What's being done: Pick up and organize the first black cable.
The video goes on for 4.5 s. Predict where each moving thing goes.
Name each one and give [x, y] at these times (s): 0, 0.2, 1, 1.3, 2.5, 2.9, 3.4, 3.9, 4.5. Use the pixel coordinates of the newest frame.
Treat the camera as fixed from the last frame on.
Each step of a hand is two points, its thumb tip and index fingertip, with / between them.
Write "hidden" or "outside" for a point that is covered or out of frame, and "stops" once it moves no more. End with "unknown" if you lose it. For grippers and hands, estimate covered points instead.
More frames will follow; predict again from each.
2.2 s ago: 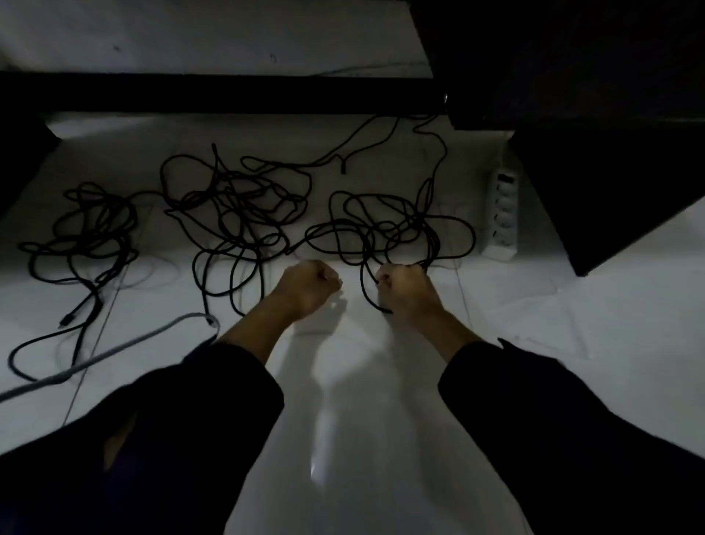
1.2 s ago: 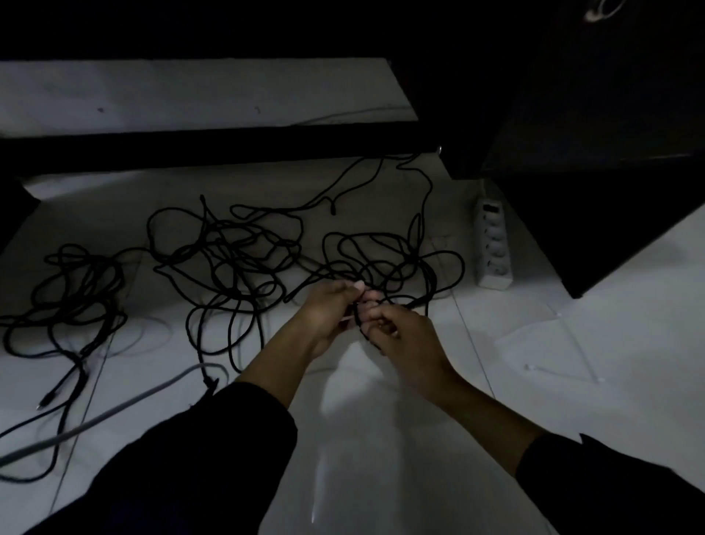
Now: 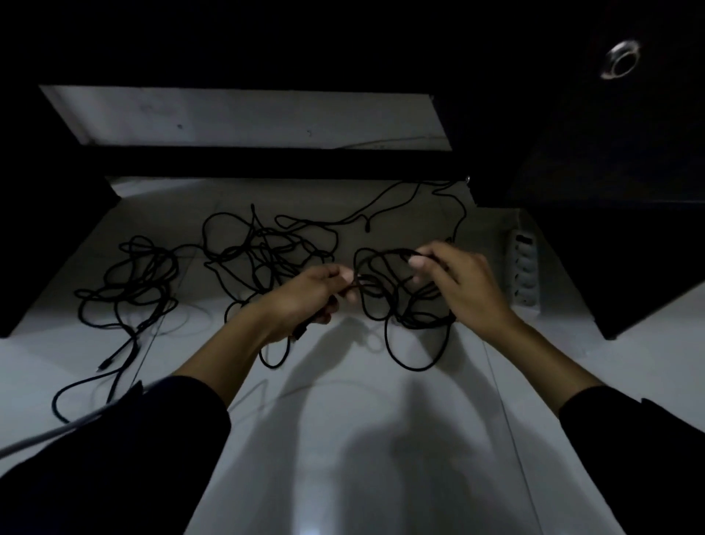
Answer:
long black cable: [397, 298] [403, 289] [388, 277] [390, 272] [392, 282] [396, 286] [393, 285] [398, 290] [404, 290]
left hand: [352, 274]/[363, 286] [363, 269]/[368, 283] [345, 224]/[353, 240] [359, 229]/[373, 250] [336, 205]/[353, 228] [345, 204]/[362, 227] [353, 213]/[370, 234] [391, 233]/[401, 266] [394, 242]/[392, 268]
right hand: [414, 258]/[412, 265] [428, 244]/[424, 254] [397, 279]/[381, 284] [384, 266]/[373, 259] [396, 334]/[392, 334] [363, 338]/[363, 342] [411, 322]/[410, 335] [380, 295]/[387, 279] [400, 278]/[417, 263]

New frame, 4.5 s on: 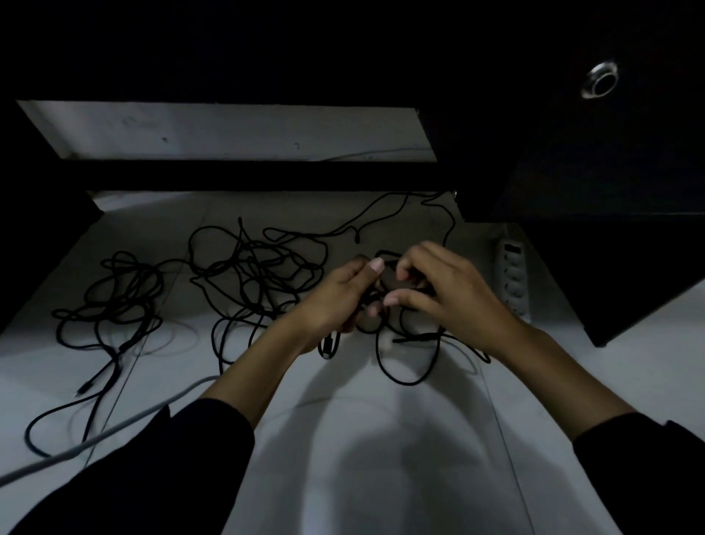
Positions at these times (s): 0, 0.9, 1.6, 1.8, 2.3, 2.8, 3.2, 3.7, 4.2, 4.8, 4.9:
long black cable: [391, 309] [389, 302] [390, 304] [379, 304] [365, 304] [369, 315] [371, 311] [373, 312] [380, 303] stops
left hand: [380, 260]/[379, 286] [365, 254]/[372, 276] [387, 263]/[398, 288] [371, 248]/[383, 274] [342, 227]/[351, 249] [357, 242]/[364, 266] [379, 258]/[382, 281] [373, 258]/[365, 282] [364, 236]/[361, 261] [371, 261]/[358, 284] [375, 262]/[362, 286]
right hand: [387, 296]/[404, 281] [421, 268]/[407, 262] [398, 252]/[396, 259] [391, 292]/[378, 295] [385, 348]/[385, 357] [379, 308]/[380, 308] [360, 309]/[383, 283] [376, 312]/[388, 299] [401, 307]/[403, 301] [400, 287]/[396, 287] [401, 289]/[395, 284]

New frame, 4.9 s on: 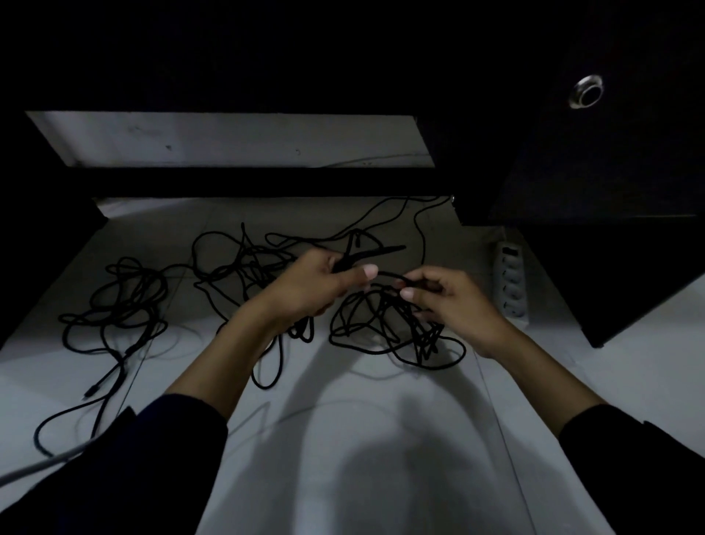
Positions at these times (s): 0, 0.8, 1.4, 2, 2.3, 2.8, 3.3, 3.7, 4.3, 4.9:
long black cable: [380, 303] [391, 292] [375, 284] [385, 285] [383, 287] [378, 289] [371, 296] [351, 293] [367, 304] [370, 307]
left hand: [377, 265]/[364, 288] [364, 221]/[362, 246] [349, 167]/[361, 184] [352, 199]/[357, 221] [352, 220]/[356, 250] [381, 244]/[390, 264] [350, 213]/[361, 238] [315, 202]/[327, 228] [367, 237]/[369, 260] [381, 256]/[372, 281]
right hand: [402, 292]/[396, 287] [414, 288]/[426, 281] [390, 334]/[407, 300] [413, 249]/[402, 252] [411, 232]/[406, 237] [387, 242]/[405, 205] [382, 272]/[387, 261] [392, 320]/[388, 341] [376, 297]/[386, 282] [388, 287]/[400, 273]

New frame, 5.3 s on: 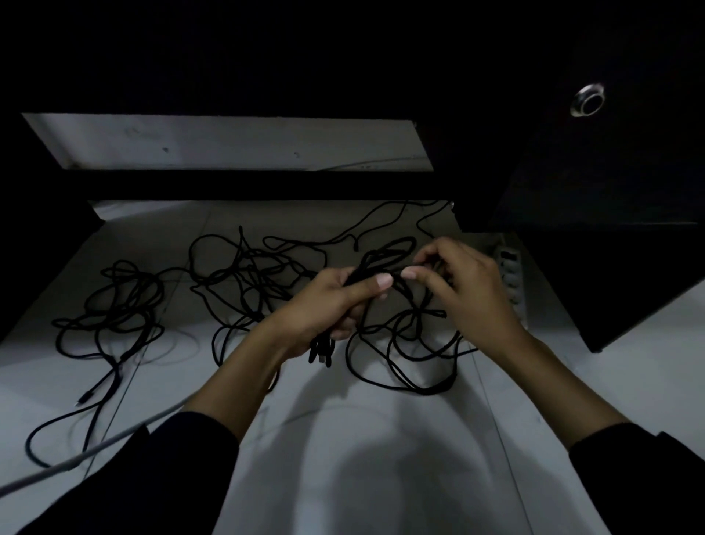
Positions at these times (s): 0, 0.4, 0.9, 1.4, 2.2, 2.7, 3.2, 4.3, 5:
long black cable: [374, 309] [371, 301] [373, 300] [374, 297] [352, 300] [349, 304] [360, 309] [400, 322] [421, 321]
left hand: [386, 275]/[379, 294] [360, 241]/[358, 265] [373, 252]/[381, 272] [390, 259]/[396, 279] [348, 228]/[353, 247] [344, 229]/[346, 249] [377, 261]/[384, 277] [413, 290]/[409, 304] [444, 298]/[450, 291]
right hand: [408, 265]/[417, 263] [413, 273]/[400, 269] [397, 248]/[395, 247] [390, 243]/[397, 240] [363, 343]/[365, 351] [397, 307]/[389, 312] [379, 300]/[374, 297] [462, 293]/[453, 303] [450, 271]/[445, 269]

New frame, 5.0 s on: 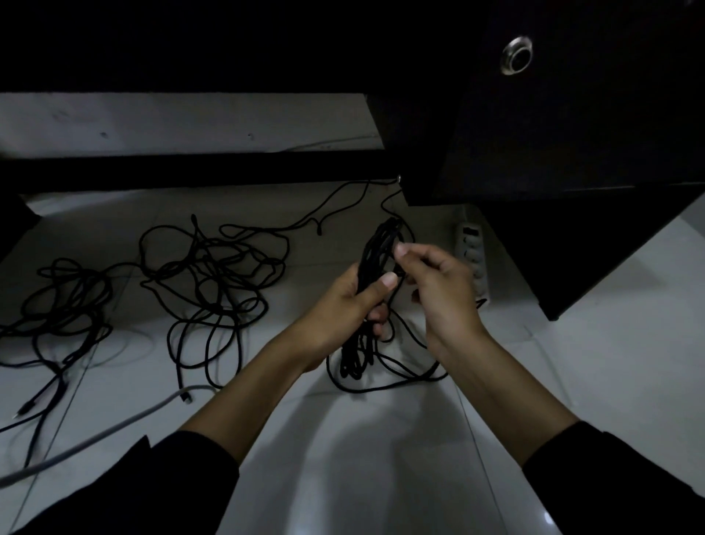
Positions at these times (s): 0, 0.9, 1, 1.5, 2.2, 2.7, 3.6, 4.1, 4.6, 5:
long black cable: [372, 300] [396, 288] [396, 288] [403, 292] [414, 322] [391, 319] [388, 310] [396, 310] [424, 308] [430, 318]
left hand: [393, 275]/[399, 267] [403, 292]/[391, 269] [400, 291]/[391, 260] [408, 356]/[395, 342] [385, 341]/[385, 331] [410, 354]/[367, 277] [344, 252]/[340, 245] [352, 234]/[359, 241] [386, 321]/[391, 346] [389, 376]/[404, 383]
right hand: [400, 247]/[395, 246] [386, 253]/[361, 266] [384, 254]/[360, 262] [412, 244]/[397, 256] [395, 254]/[393, 277] [368, 273]/[361, 294] [363, 275]/[358, 298] [371, 272]/[369, 307] [428, 246]/[414, 273] [445, 243]/[434, 265]

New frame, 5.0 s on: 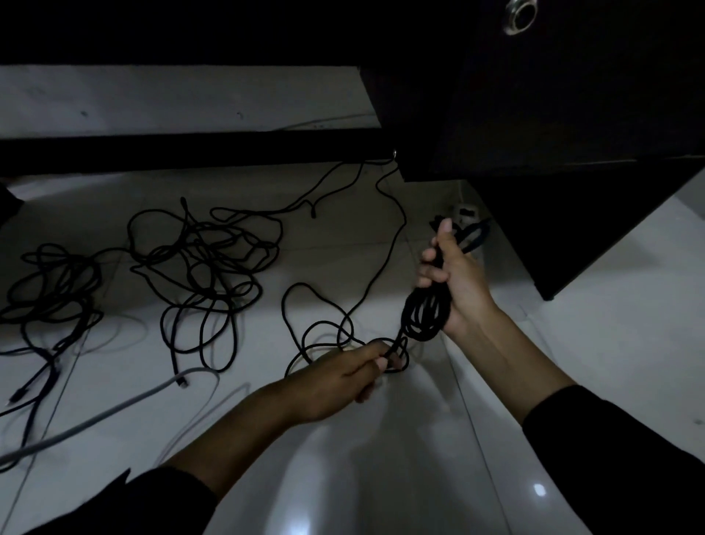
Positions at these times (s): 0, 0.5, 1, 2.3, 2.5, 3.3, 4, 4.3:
long black cable: [427, 298] [419, 296] [403, 302] [386, 294] [382, 298] [421, 285] [428, 294] [417, 305]
left hand: [386, 357]/[401, 364] [375, 339]/[352, 328] [384, 310]/[375, 286] [347, 229]/[341, 225] [358, 224]/[347, 224] [388, 324]/[395, 346] [348, 361]/[359, 359] [354, 316]/[350, 321]
right hand: [443, 221]/[431, 243] [393, 237]/[403, 261] [371, 255]/[364, 287] [355, 275]/[358, 286] [349, 274]/[345, 282] [425, 228]/[407, 245] [424, 223]/[416, 244] [393, 243]/[394, 264]

